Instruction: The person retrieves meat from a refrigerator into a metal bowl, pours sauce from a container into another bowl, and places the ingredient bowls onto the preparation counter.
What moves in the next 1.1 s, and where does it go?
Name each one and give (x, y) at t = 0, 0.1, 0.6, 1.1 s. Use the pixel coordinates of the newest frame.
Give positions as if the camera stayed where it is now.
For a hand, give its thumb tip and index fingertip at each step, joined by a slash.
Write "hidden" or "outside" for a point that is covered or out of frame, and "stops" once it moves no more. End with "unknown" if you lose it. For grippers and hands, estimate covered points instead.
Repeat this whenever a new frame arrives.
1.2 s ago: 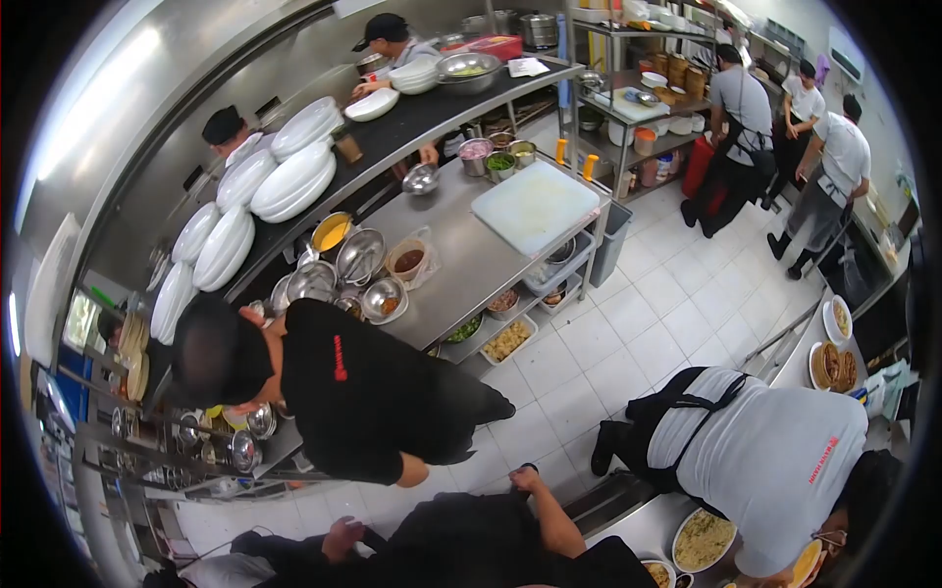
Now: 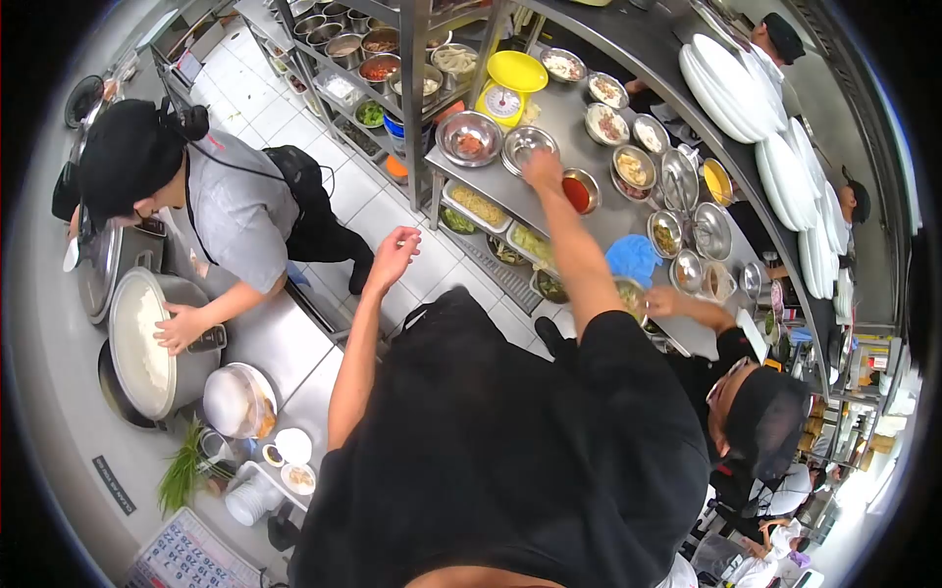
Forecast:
small empty steel bowl: (528, 148) (528, 148) (496, 107) (366, 144)
left hand: (415, 235)/(419, 234) (415, 215)/(418, 214) (436, 122)/(451, 138) (362, 153)/(365, 153)
right hand: (524, 162)/(531, 159) (524, 170)/(531, 167) (506, 115)/(503, 112) (485, 115)/(489, 108)

